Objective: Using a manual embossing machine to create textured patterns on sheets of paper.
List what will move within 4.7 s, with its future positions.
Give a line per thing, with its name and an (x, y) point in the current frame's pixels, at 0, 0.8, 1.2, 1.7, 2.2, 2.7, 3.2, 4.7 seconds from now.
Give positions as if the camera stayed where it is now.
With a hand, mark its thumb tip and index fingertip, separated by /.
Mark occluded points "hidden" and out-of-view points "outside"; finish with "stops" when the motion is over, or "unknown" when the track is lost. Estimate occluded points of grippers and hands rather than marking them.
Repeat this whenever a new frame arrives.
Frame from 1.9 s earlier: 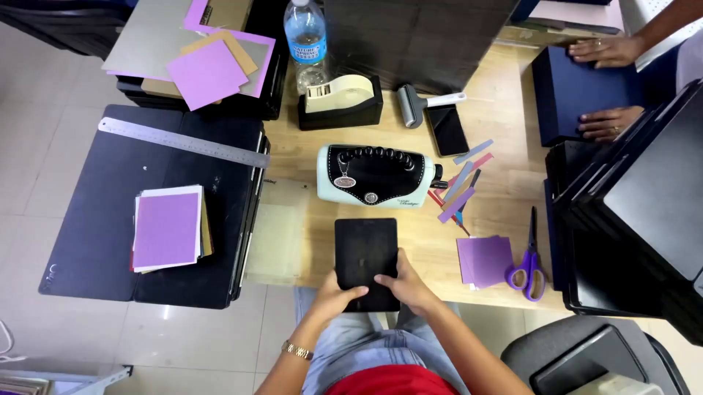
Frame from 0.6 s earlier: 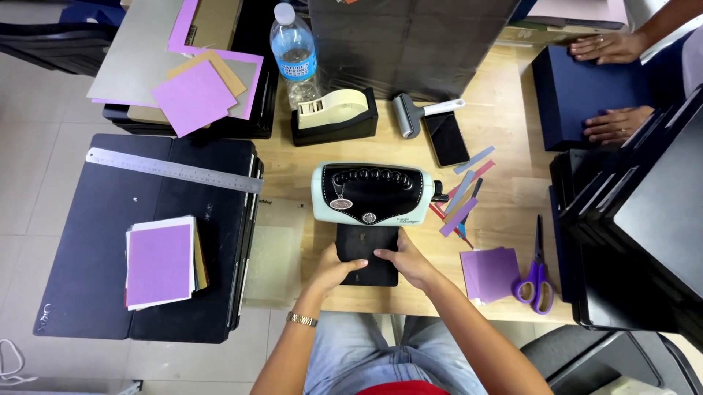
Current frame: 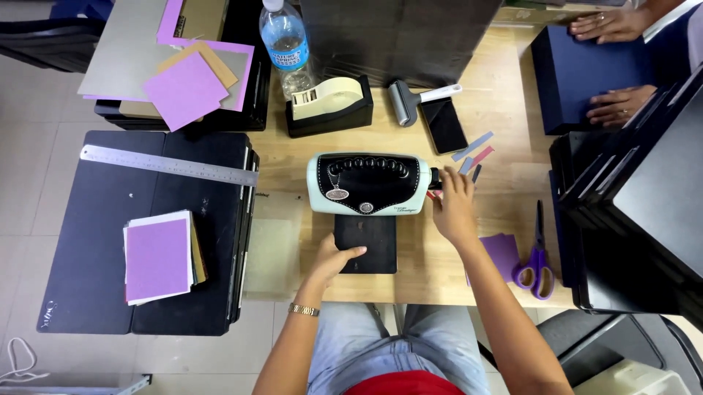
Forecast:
mint and black embossing machine: (368, 184) (367, 183) (367, 183) (364, 187) (375, 212) (382, 239) stops
black cutting plate: (366, 238) (373, 237) (374, 235) (402, 317) stops
left hand: (369, 251)/(354, 235) (370, 245)/(352, 229) (371, 243)/(351, 227) (342, 220)/(310, 220) (391, 176)/(375, 189) (390, 215)/(382, 237) (383, 212)/(382, 235) (382, 213)/(378, 239)
right hand: (436, 200)/(440, 174) (455, 146)/(451, 124) (441, 226)/(439, 222) (429, 208)/(425, 206) (447, 206)/(447, 212) (449, 242)/(448, 253) (444, 193)/(448, 215) (456, 243)/(455, 264)

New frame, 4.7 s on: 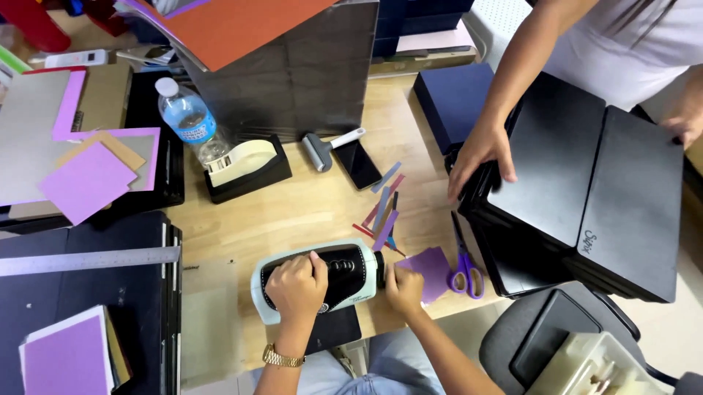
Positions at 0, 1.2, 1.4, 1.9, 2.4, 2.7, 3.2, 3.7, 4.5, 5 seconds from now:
left hand: (308, 253)/(311, 279) (316, 267)/(319, 281) (322, 264)/(321, 275) (355, 283)/(363, 261) (356, 276)/(361, 260) (345, 261)/(349, 244) (348, 261)/(349, 239) (352, 270)/(353, 244) stops
right hand: (390, 265)/(395, 286) (388, 273)/(387, 287) (393, 285)/(390, 278) (389, 285)/(387, 290) (397, 310)/(403, 330) (407, 249)/(405, 279) (373, 244)/(385, 263) (379, 196)/(385, 222) (378, 199)/(381, 224) (412, 244)/(410, 264)

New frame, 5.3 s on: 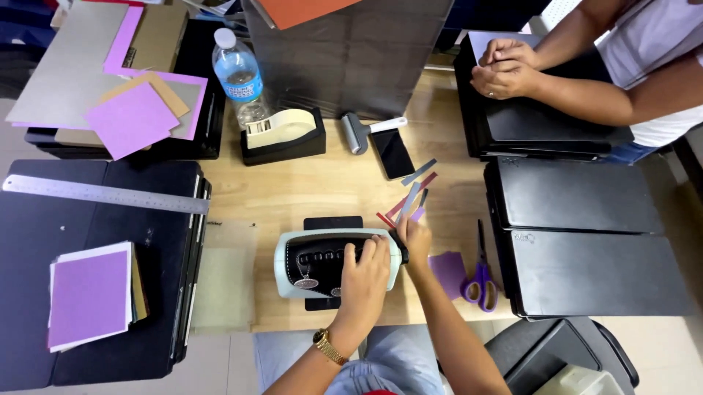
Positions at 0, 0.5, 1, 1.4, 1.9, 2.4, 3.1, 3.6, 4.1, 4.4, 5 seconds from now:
left hand: (379, 265)/(382, 235) (379, 263)/(381, 236) (376, 260)/(385, 238) (372, 259)/(383, 237) (383, 266)/(387, 239) (379, 256)/(384, 245) (382, 269)/(388, 245) (383, 267)/(388, 240) (384, 262)/(388, 247) stops
right hand: (403, 214)/(406, 237) (439, 206)/(427, 228) (433, 276)/(424, 298) (403, 198)/(403, 216) (447, 228)/(434, 247) (404, 219)/(404, 238) (451, 237)/(439, 260) (418, 200)/(419, 229) (416, 277)/(422, 302) (445, 266)/(444, 291) (450, 217)/(447, 244)

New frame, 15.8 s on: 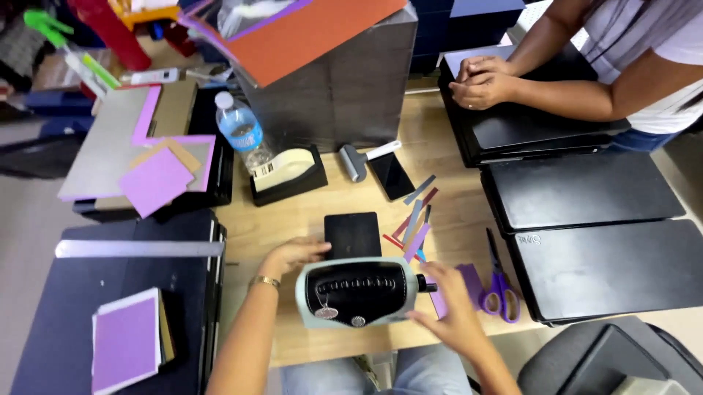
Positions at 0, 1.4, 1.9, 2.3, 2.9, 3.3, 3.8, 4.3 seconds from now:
mint and black embossing machine: (357, 292) (326, 208) stops
black cutting plate: (353, 236) (352, 333) (340, 315) (327, 315) (317, 310) stops
black cutting plate: hidden hidden (399, 302) (376, 309) (376, 309) (376, 309) (376, 309) hidden
translucent embossing folder with purple paper: hidden hidden (389, 310) (398, 301) (410, 302) (376, 322) (375, 332) (383, 318)
left hand: (331, 246)/(332, 242) (338, 326)/(322, 313) (320, 308)/(312, 302) (312, 311)/(284, 302) (340, 294)/(320, 275) (331, 291)/(348, 265) (328, 294)/(348, 274) (388, 334)/(358, 269)
right hand: (405, 315)/(419, 270) (369, 317)/(373, 303) (392, 321)/(419, 286) (417, 306)/(422, 299) (432, 306)/(437, 291) (393, 343)/(407, 295) (387, 385)/(404, 304) (394, 256)/(396, 245)

